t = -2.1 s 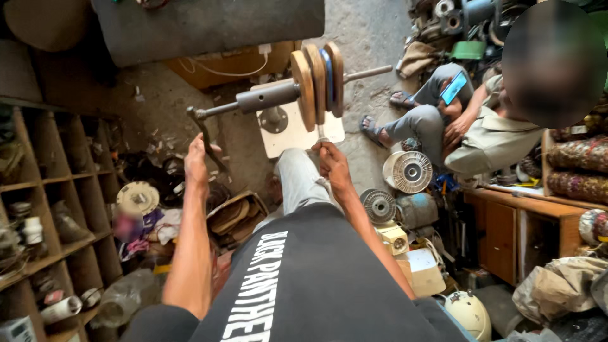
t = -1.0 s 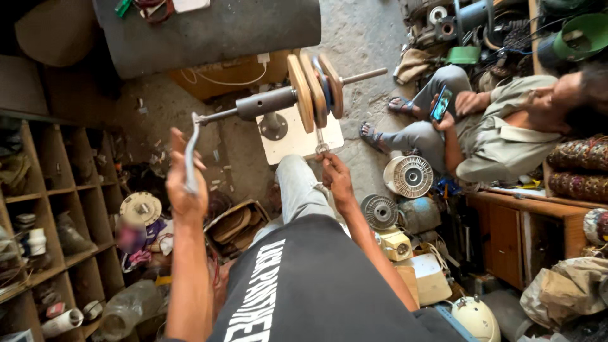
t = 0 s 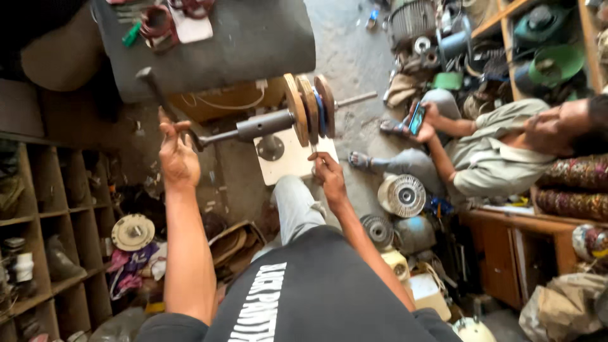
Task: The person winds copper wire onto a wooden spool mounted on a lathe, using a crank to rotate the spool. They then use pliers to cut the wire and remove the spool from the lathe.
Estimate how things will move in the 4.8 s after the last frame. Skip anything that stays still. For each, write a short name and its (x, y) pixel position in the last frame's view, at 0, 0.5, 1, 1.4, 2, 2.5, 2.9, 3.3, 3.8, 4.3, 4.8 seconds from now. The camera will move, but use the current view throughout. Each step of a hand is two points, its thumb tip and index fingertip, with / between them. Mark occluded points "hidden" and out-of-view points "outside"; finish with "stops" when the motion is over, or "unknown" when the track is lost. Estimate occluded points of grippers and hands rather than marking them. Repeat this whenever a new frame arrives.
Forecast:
metal crank handle: (171, 112) (208, 159) (189, 103) (195, 175) (200, 141) (174, 127) (210, 148) (172, 132) (204, 144) (173, 111) (205, 169)
wooden winding spool with blue disc: (310, 108) (317, 106) (319, 107) (318, 113) (321, 112) (317, 106) (323, 107) (316, 106) (320, 108) (312, 109) (319, 113)
left hand: (163, 125)/(165, 106) (202, 166)/(207, 156) (180, 108)/(174, 98) (188, 169)/(183, 148) (196, 121)/(205, 121) (170, 135)/(148, 110) (205, 142)/(209, 138) (166, 136)/(148, 114) (195, 136)/(198, 128) (167, 119)/(158, 107) (194, 168)/(199, 159)
right hand: (319, 160)/(310, 158) (320, 165)/(313, 165) (321, 167)/(315, 168) (326, 176)/(319, 170) (323, 165)/(316, 164) (328, 172)/(320, 165) (327, 167)/(319, 162) (324, 156)/(315, 155) (323, 176)/(317, 171) (324, 166)/(313, 165) (323, 170)/(316, 166)

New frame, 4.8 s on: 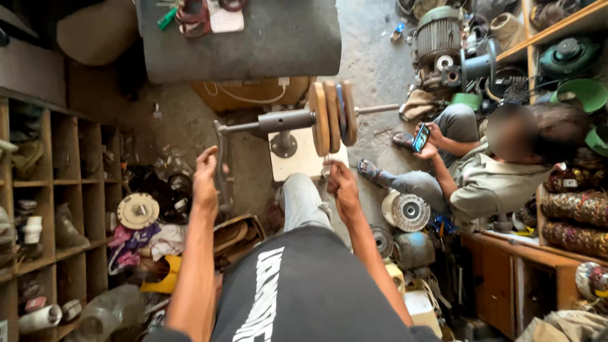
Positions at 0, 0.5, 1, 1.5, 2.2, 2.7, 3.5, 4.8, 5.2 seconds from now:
metal crank handle: (220, 161) (222, 123) (194, 126) (221, 147) (213, 113) (201, 130) (201, 141) (221, 125) (205, 159)
left hand: (210, 159)/(216, 152) (214, 112)/(227, 113) (185, 130)/(183, 111) (212, 145)/(226, 148) (205, 103)/(211, 102) (184, 133)/(181, 112) (189, 142)/(188, 122) (213, 119)/(218, 115) (200, 159)/(207, 146)
right hand: (333, 170)/(326, 166) (335, 172)/(329, 172) (336, 175)/(328, 177) (333, 198)/(329, 196) (329, 179)/(324, 181) (336, 162)/(329, 164) (334, 171)/(326, 173) (329, 166)/(323, 169) (334, 173)/(330, 175)

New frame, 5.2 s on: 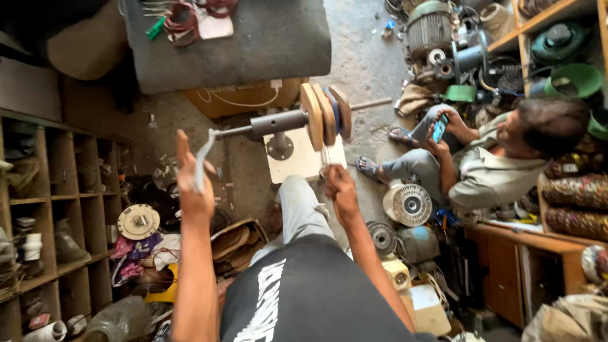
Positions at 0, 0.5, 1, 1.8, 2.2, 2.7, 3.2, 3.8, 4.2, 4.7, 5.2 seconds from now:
metal crank handle: (200, 161) (214, 137) (188, 122) (195, 141) (209, 137) (186, 111) (219, 153) (213, 136) (193, 132) (218, 143) (188, 105)
left hand: (195, 161)/(202, 148) (208, 120)/(212, 116) (185, 128)/(175, 111) (188, 140)/(172, 116) (203, 122)/(210, 121) (177, 121)/(173, 106) (211, 156)/(213, 147) (211, 124)/(221, 126) (188, 134)/(178, 113) (210, 139)/(219, 136) (183, 113)/(171, 99)
right hand: (331, 171)/(327, 173) (330, 164)/(324, 167) (332, 165)/(324, 168) (328, 167)/(321, 171) (323, 170)/(317, 176) (326, 165)/(320, 169) (325, 169)/(321, 173) (326, 175)/(323, 175) (325, 173)/(321, 173) (325, 173)/(320, 174) (325, 159)/(318, 162)

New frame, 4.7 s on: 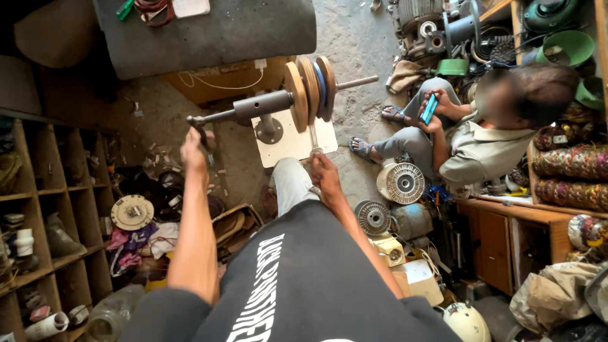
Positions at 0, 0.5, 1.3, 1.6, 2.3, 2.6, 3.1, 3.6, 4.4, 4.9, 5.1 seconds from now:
metal crank handle: (201, 134) (165, 95) (166, 101) (193, 121) (179, 87) (203, 136) (169, 99) (197, 150) (200, 151) (175, 94) (188, 119)
left hand: (193, 130)/(203, 126) (160, 104)/(146, 89) (159, 97)/(144, 75) (186, 104)/(195, 102) (168, 84)/(185, 82) (195, 133)/(200, 130) (158, 102)/(147, 82) (183, 159)/(184, 142) (192, 155)/(177, 140) (166, 99)/(149, 85) (186, 112)/(170, 102)
right hand: (313, 160)/(308, 160) (312, 145)/(305, 149) (320, 179)/(315, 181) (319, 184)/(314, 185) (317, 179)/(313, 182) (314, 177)/(310, 179) (314, 172)/(309, 172) (313, 167)/(307, 167) (315, 162)/(309, 166) (313, 154)/(306, 157) (313, 160)/(308, 162)

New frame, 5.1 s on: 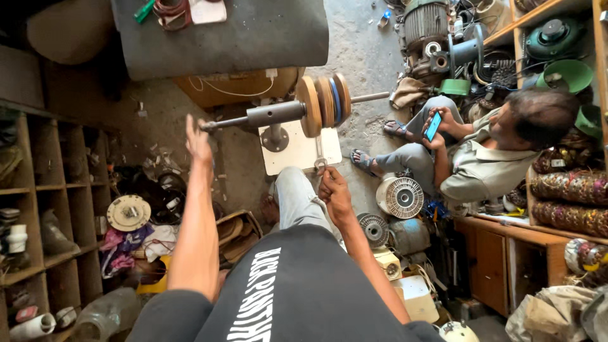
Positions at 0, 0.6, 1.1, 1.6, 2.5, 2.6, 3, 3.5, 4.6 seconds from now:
metal crank handle: (205, 127) (190, 103) (213, 153) (203, 104) (210, 123) (211, 138) (185, 152) (214, 137) (209, 164)
wooden winding spool with blue disc: (323, 104) (325, 107) (328, 109) (322, 109) (324, 120) (327, 114) (321, 118) (325, 109) (320, 110)
left hand: (204, 120)/(189, 110) (185, 104)/(158, 91) (205, 157)/(204, 141) (200, 98)/(199, 87) (204, 115)/(207, 118) (209, 131)/(217, 133) (177, 154)/(178, 131) (207, 140)/(207, 138) (199, 167)/(201, 152)

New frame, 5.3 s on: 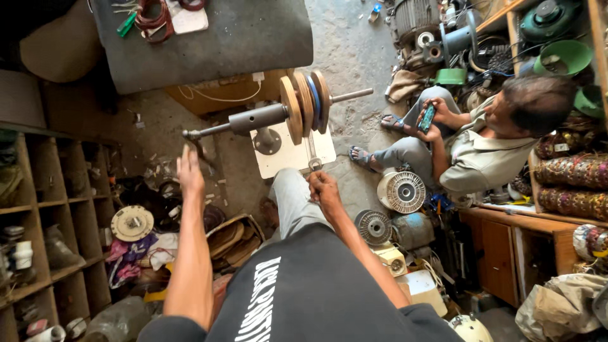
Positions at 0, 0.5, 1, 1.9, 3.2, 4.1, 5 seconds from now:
metal crank handle: (199, 148) (166, 108) (201, 178) (198, 172) (160, 117) (170, 150) (160, 115)
wooden winding spool with blue disc: (305, 105) (303, 106) (307, 114) (309, 114) (302, 111) (303, 119) (303, 102)
left hand: (193, 151)/(187, 143) (152, 116)/(142, 94) (196, 190)/(203, 176) (190, 185)/(190, 169) (156, 127)/(146, 109) (160, 156)/(151, 128) (145, 120)/(140, 96)

